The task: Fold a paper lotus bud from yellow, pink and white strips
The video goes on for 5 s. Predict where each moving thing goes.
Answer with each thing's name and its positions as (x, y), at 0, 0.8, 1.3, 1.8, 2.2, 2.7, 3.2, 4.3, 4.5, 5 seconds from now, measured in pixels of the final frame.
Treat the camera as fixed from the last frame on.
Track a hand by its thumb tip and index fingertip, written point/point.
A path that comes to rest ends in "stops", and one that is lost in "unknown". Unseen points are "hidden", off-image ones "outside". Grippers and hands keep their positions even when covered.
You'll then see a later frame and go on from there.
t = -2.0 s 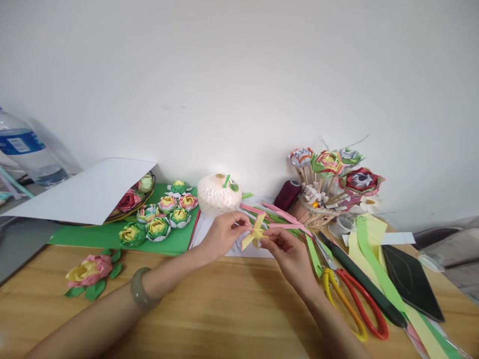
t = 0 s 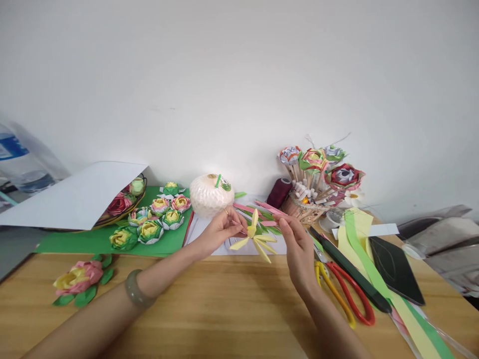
yellow and pink paper lotus bud: (253, 233) (255, 237) (254, 238) (252, 239) (251, 241) (247, 250) (246, 250) (244, 244) (246, 245) (251, 244)
left hand: (245, 227)/(237, 226) (254, 235)/(251, 235) (253, 238)/(255, 235) (255, 239)/(252, 233) (257, 239)/(250, 235) (251, 243)/(248, 239) (249, 241)/(249, 238) (247, 233)/(243, 235) (246, 236)/(244, 238) (248, 238)/(247, 234)
right hand: (280, 221)/(269, 220) (260, 239)/(258, 233) (261, 240)/(260, 237) (260, 239)/(261, 240) (258, 238)/(259, 240) (251, 241)/(255, 243) (253, 239)/(256, 243) (250, 241)/(247, 245) (251, 241)/(249, 247) (253, 242)/(249, 245)

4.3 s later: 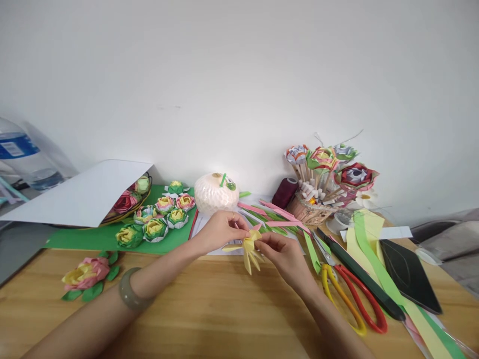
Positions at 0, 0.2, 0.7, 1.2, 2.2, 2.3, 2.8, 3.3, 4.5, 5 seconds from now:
yellow and pink paper lotus bud: (249, 244) (251, 246) (256, 245) (257, 243) (252, 236) (251, 235) (248, 233) (252, 226) (256, 234) (257, 233)
left hand: (252, 234)/(249, 235) (252, 236)/(249, 238) (253, 239)/(253, 234) (254, 236)/(255, 244) (252, 223)/(251, 226) (250, 221)/(248, 226) (245, 216)/(241, 221) (245, 213)/(242, 217) (258, 235)/(258, 230) (258, 234)/(260, 230)
right hand: (255, 241)/(252, 245) (256, 241)/(255, 248) (259, 242)/(255, 246) (261, 241)/(256, 246) (256, 238)/(253, 250) (255, 238)/(251, 251) (249, 242)/(245, 257) (276, 225)/(272, 223) (271, 239)/(260, 229) (269, 239)/(260, 227)

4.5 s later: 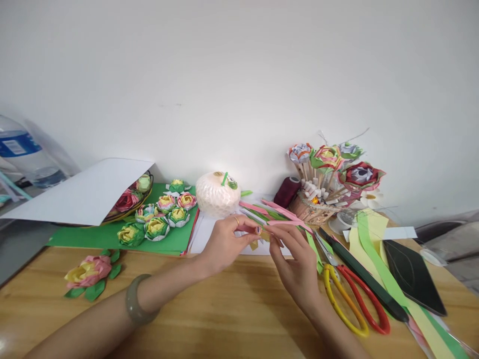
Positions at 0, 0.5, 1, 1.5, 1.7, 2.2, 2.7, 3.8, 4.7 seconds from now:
yellow and pink paper lotus bud: (258, 234) (259, 233) (256, 236) (254, 244) (254, 246) (251, 251) (252, 257) (251, 253) (254, 248)
left hand: (261, 235)/(260, 230) (260, 234)/(262, 230) (260, 235)/(255, 231) (262, 240)/(258, 236) (260, 241)/(257, 238) (256, 246)/(254, 238) (256, 249)/(253, 242) (256, 239)/(253, 242) (254, 238)/(254, 240)
right hand: (274, 239)/(262, 229) (271, 240)/(262, 227) (270, 239)/(265, 237) (269, 248)/(266, 240) (265, 248)/(262, 243) (255, 244)/(258, 243) (256, 246)/(257, 245) (261, 241)/(261, 243) (263, 239)/(258, 239)

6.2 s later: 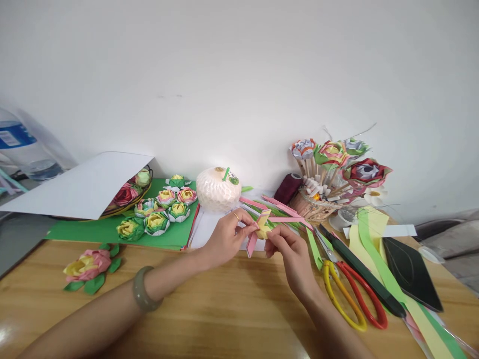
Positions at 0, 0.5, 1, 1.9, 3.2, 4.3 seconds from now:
yellow and pink paper lotus bud: (261, 227) (261, 229) (262, 232) (260, 240) (260, 234) (262, 236)
left hand: (255, 226)/(253, 229) (253, 224)/(252, 227) (253, 225)/(253, 228) (253, 224)/(260, 220) (259, 231)/(259, 229) (258, 232)/(262, 229)
right hand: (268, 230)/(270, 246) (270, 230)/(273, 247) (273, 232)/(278, 245) (267, 232)/(264, 229) (274, 236)/(262, 231) (274, 238)/(266, 237)

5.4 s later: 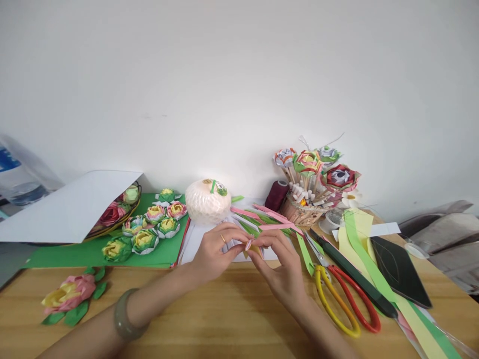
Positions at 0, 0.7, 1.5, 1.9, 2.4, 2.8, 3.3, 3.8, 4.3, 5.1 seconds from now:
yellow and pink paper lotus bud: (250, 246) (249, 247) (248, 247) (247, 257) (242, 263) (241, 267) (241, 265) (239, 265) (241, 264) (242, 258)
left hand: (247, 244)/(251, 245) (248, 248)/(250, 246) (247, 249)/(246, 249) (249, 253)/(245, 249) (247, 251)/(246, 246) (243, 253)/(247, 250) (246, 252)/(247, 247) (245, 251)/(243, 246) (245, 247)/(245, 245) (244, 242)/(242, 242)

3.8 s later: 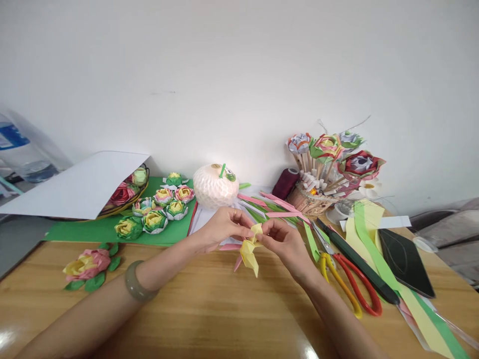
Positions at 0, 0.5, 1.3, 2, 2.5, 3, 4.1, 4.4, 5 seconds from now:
yellow and pink paper lotus bud: (249, 248) (250, 248) (251, 242) (249, 243) (251, 241) (254, 235) (258, 231) (255, 225) (259, 233)
left hand: (255, 236)/(253, 231) (255, 232)/(255, 230) (253, 227)/(251, 227) (253, 232)/(250, 230) (254, 230)/(250, 237) (255, 225)/(256, 227) (253, 218)/(249, 220) (250, 212)/(248, 214) (253, 225)/(251, 224)
right hand: (255, 234)/(264, 237) (257, 231)/(261, 236) (258, 229)/(257, 234) (255, 232)/(253, 237) (258, 233)/(256, 239) (265, 228)/(259, 225) (269, 228)/(276, 241) (264, 231)/(270, 247) (264, 226)/(257, 224)

